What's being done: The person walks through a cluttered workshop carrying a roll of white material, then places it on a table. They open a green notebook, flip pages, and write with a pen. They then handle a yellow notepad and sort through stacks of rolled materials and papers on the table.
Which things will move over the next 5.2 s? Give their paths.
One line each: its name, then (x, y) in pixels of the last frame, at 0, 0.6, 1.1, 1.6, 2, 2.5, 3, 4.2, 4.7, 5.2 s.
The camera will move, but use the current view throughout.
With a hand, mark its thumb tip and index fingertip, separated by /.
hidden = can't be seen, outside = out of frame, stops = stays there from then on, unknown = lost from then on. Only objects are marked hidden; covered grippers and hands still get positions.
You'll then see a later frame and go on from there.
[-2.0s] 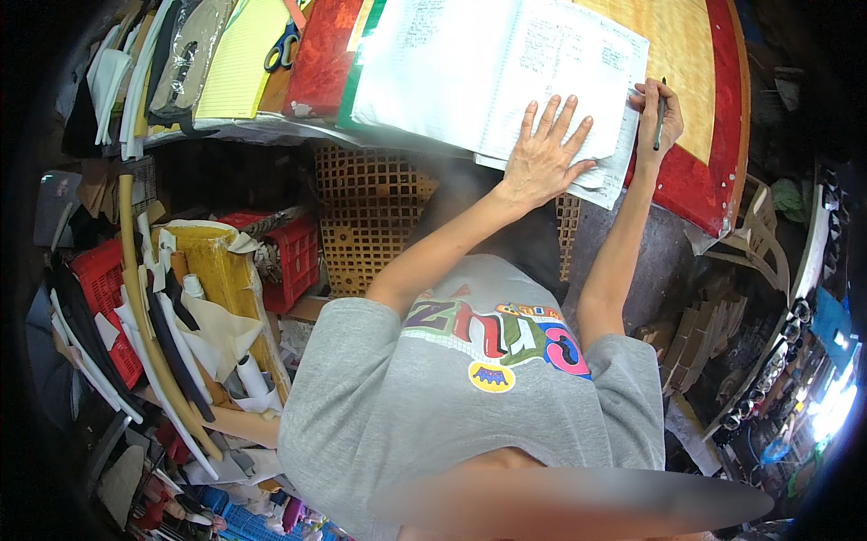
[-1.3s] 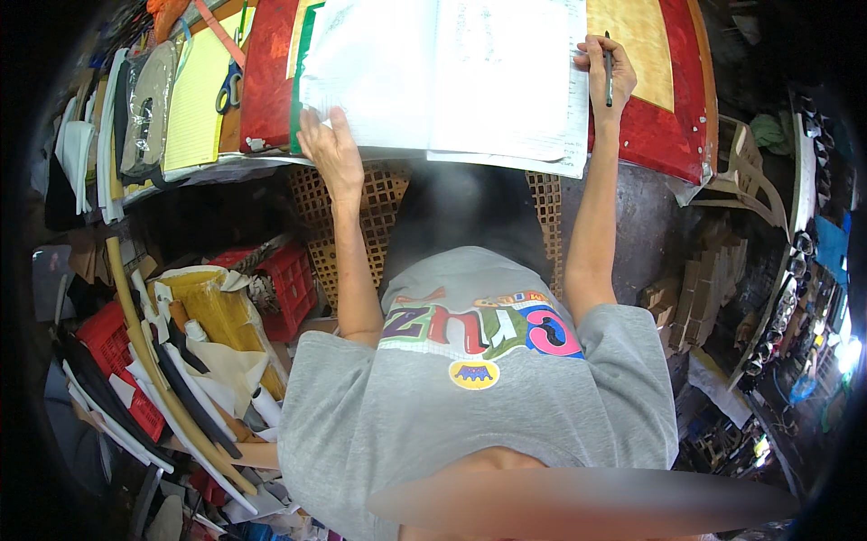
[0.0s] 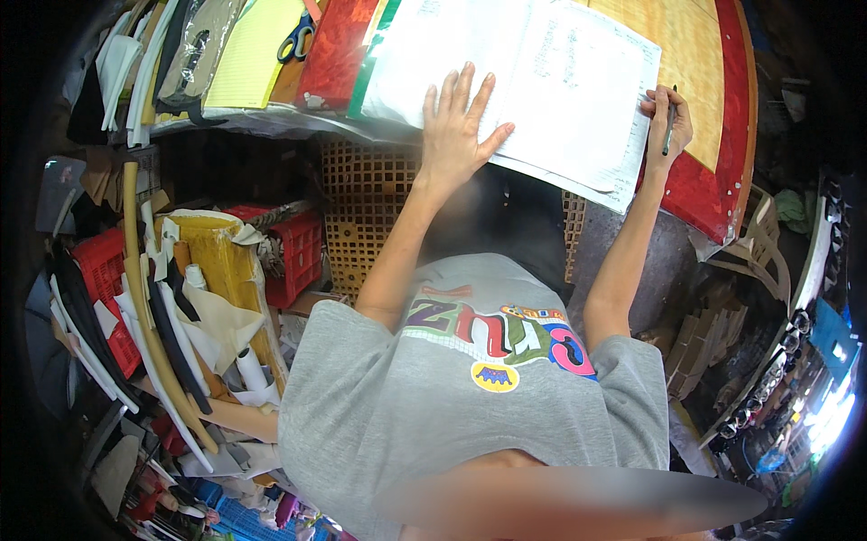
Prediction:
green-covered notebook: (507, 84) (506, 75) (534, 83) (540, 82) (541, 83) (540, 82) (541, 83) (550, 64) stops
black pen: (669, 122) (614, 231) (614, 273) (669, 146) (669, 147) (669, 145) (669, 145) (654, 70) (640, 66) (666, 89)
left hand: (512, 130)/(492, 76) (509, 162)/(486, 76) (527, 147)/(510, 77) (466, 102)/(418, 74) (461, 95)/(441, 68) (461, 91)/(440, 64) (460, 94)/(440, 65) (590, 81)/(598, 55) stops
right hand: (661, 89)/(658, 90) (690, 364)/(547, 257) (648, 423)/(543, 274) (677, 117)/(650, 111) (678, 117)/(648, 109) (674, 116)/(647, 107) (674, 114)/(648, 107) (630, 41)/(622, 41) (621, 45)/(614, 54) (659, 54)/(657, 51)

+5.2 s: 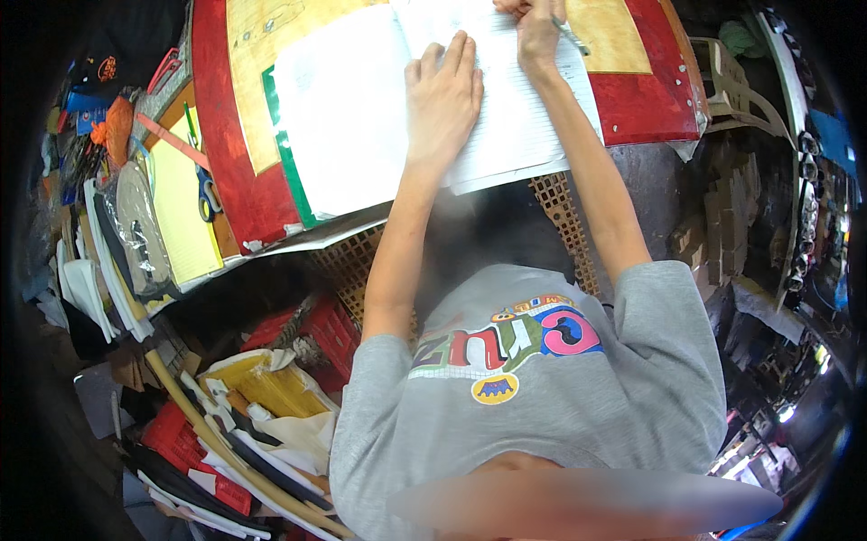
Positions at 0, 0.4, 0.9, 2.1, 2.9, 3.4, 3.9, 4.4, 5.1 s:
green-covered notebook: (423, 105) (423, 105) (423, 105) (423, 105) (434, 117) (430, 110) (429, 110) (428, 108) (454, 116)
black pen: (561, 27) (523, 12) (517, 13) (552, 17) (537, 131) (532, 157) (529, 156) (524, 160) (483, 195)
right hand: outside (487, 5)/(481, 16) (481, 7)/(478, 20) outside/(515, 5) (512, 119)/(516, 105) (504, 171)/(506, 129) (513, 166)/(502, 130) (510, 163)/(497, 130) (469, 199)/(451, 171)

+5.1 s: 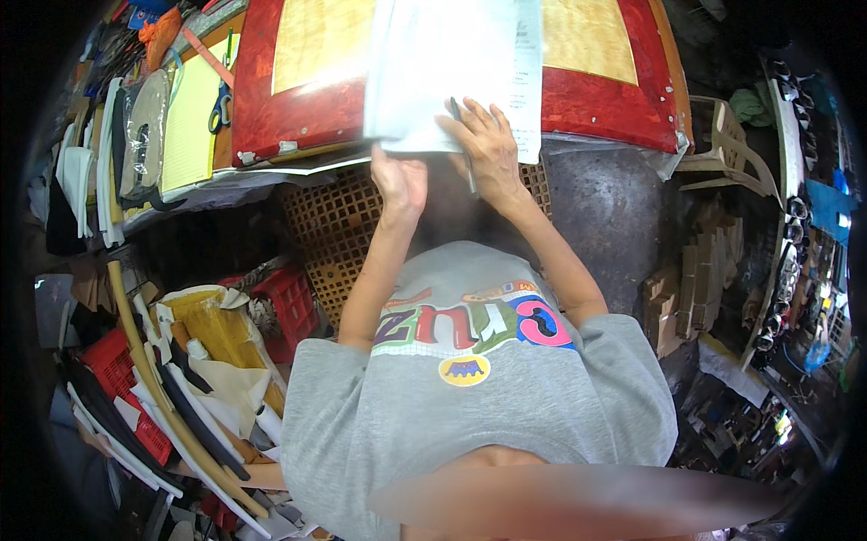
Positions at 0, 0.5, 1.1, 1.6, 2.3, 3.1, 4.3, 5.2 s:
green-covered notebook: (454, 76) (455, 76) (457, 75) (457, 75) (423, 82) (204, 115) stops
black pen: (463, 146) (479, 154) (517, 103) (534, 103) (519, 110) (446, 104) hidden hidden
left hand: (374, 133)/(388, 111) (406, 128)/(401, 117) (391, 123)/(405, 111) (421, 130)/(409, 114) (367, 139)/(359, 125) (189, 157)/(150, 180) (227, 94)/(221, 82) (420, 93)/(419, 74)
right hand: (450, 150)/(440, 115) (455, 161)/(454, 123) (479, 103)/(500, 76) (503, 94)/(517, 74) (494, 98)/(501, 80) (431, 91)/(432, 73) (450, 79)/(448, 71) (434, 89)/(431, 77)

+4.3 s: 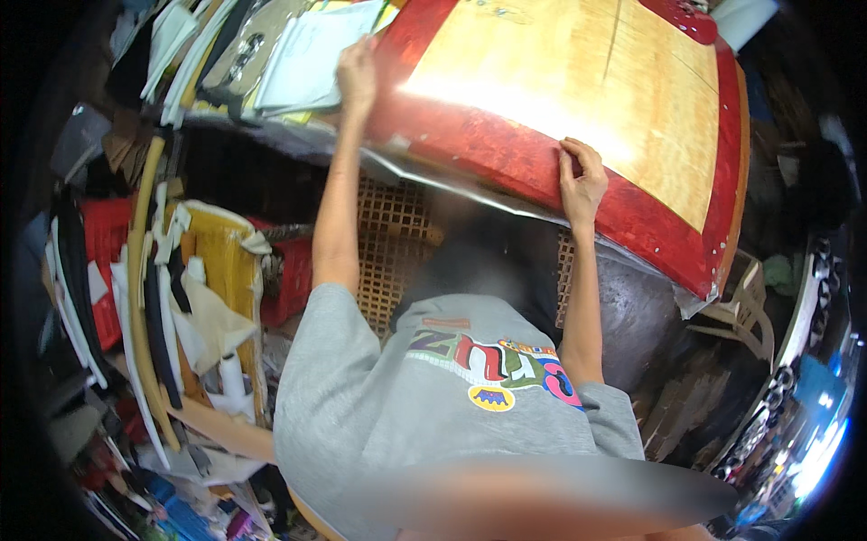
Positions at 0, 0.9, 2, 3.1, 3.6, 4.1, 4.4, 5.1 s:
left hand: (366, 49)/(366, 35) (533, 148)/(540, 132) (525, 180)/(536, 153) (473, 131)/(479, 128) (485, 124)/(479, 126) stops
right hand: (563, 150)/(565, 142) (548, 151)/(551, 140) (538, 170)/(546, 148) (547, 170)/(546, 167) (545, 159)/(546, 164) (516, 136)/(523, 138) stops

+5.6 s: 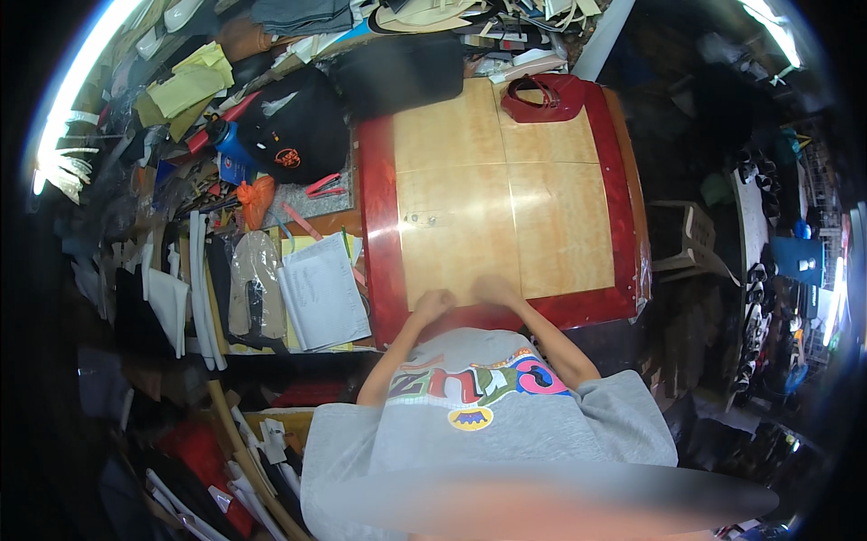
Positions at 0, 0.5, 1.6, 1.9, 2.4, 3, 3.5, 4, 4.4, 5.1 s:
plastic-wrapped beige cutouts: (256, 288) (256, 288) (256, 288) (256, 288) (256, 288) (256, 288) (256, 288) (263, 302) (261, 295) (288, 293)
left hand: (454, 302)/(450, 301) (424, 291)/(421, 255) (477, 309)/(444, 273) (473, 309)/(442, 276) (470, 316)/(437, 285) (389, 349)/(352, 326) (294, 362)/(261, 348) (253, 341)/(243, 328) (239, 307)/(231, 297) (250, 310)/(250, 309)
right hand: (470, 293)/(472, 287) (595, 161)/(617, 153) (481, 302)/(487, 259) (480, 310)/(485, 266) (476, 315)/(477, 273) (393, 353)/(375, 321) (336, 367)/(316, 339) (316, 346)/(303, 317) (261, 346)/(257, 318) (259, 332)/(275, 300)

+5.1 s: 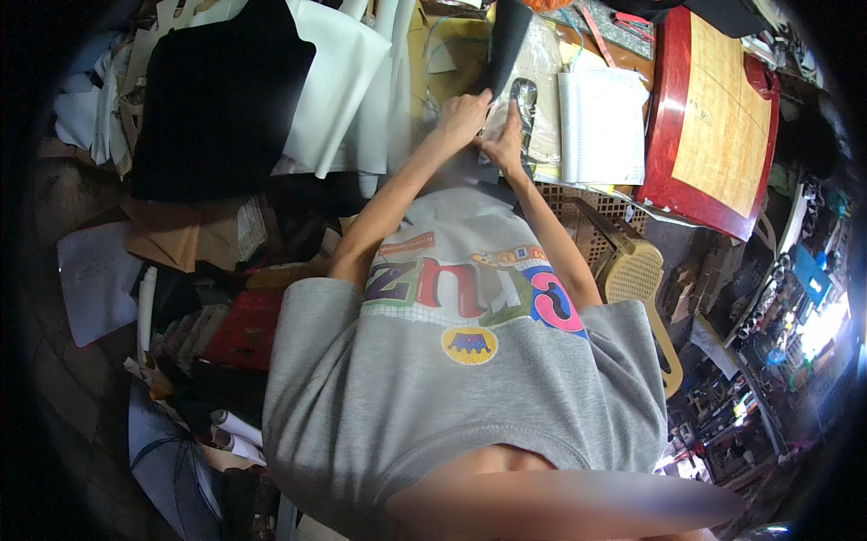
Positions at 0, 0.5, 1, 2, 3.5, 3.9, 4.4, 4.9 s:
plastic-wrapped beige cutouts: (531, 97) (524, 93) (525, 93) (506, 90) stops
dark gray sheet of material: (504, 61) (451, 78) (459, 78) (408, 108) stops
black fabric piece: (219, 105) (219, 105) (219, 105) (178, 151) (161, 143) (133, 150) (212, 63) (228, 56)
folded white sheet: (333, 84) (333, 84) (333, 84) (333, 84) (284, 99) (246, 79) (303, 85) (333, 55)
left hand: (492, 103)/(479, 102) (435, 83)/(416, 75) (438, 95)/(420, 82) (207, 104)/(185, 97) (132, 74)/(108, 80) (96, 105)/(80, 128) (242, 75)/(237, 31) (295, 66)/(288, 23)
right hand: (467, 138)/(514, 100) (474, 130)/(511, 98) (463, 127)/(508, 90) (420, 111)/(426, 83) (314, 65)/(317, 53) outside outside (344, 24)/(323, 41)

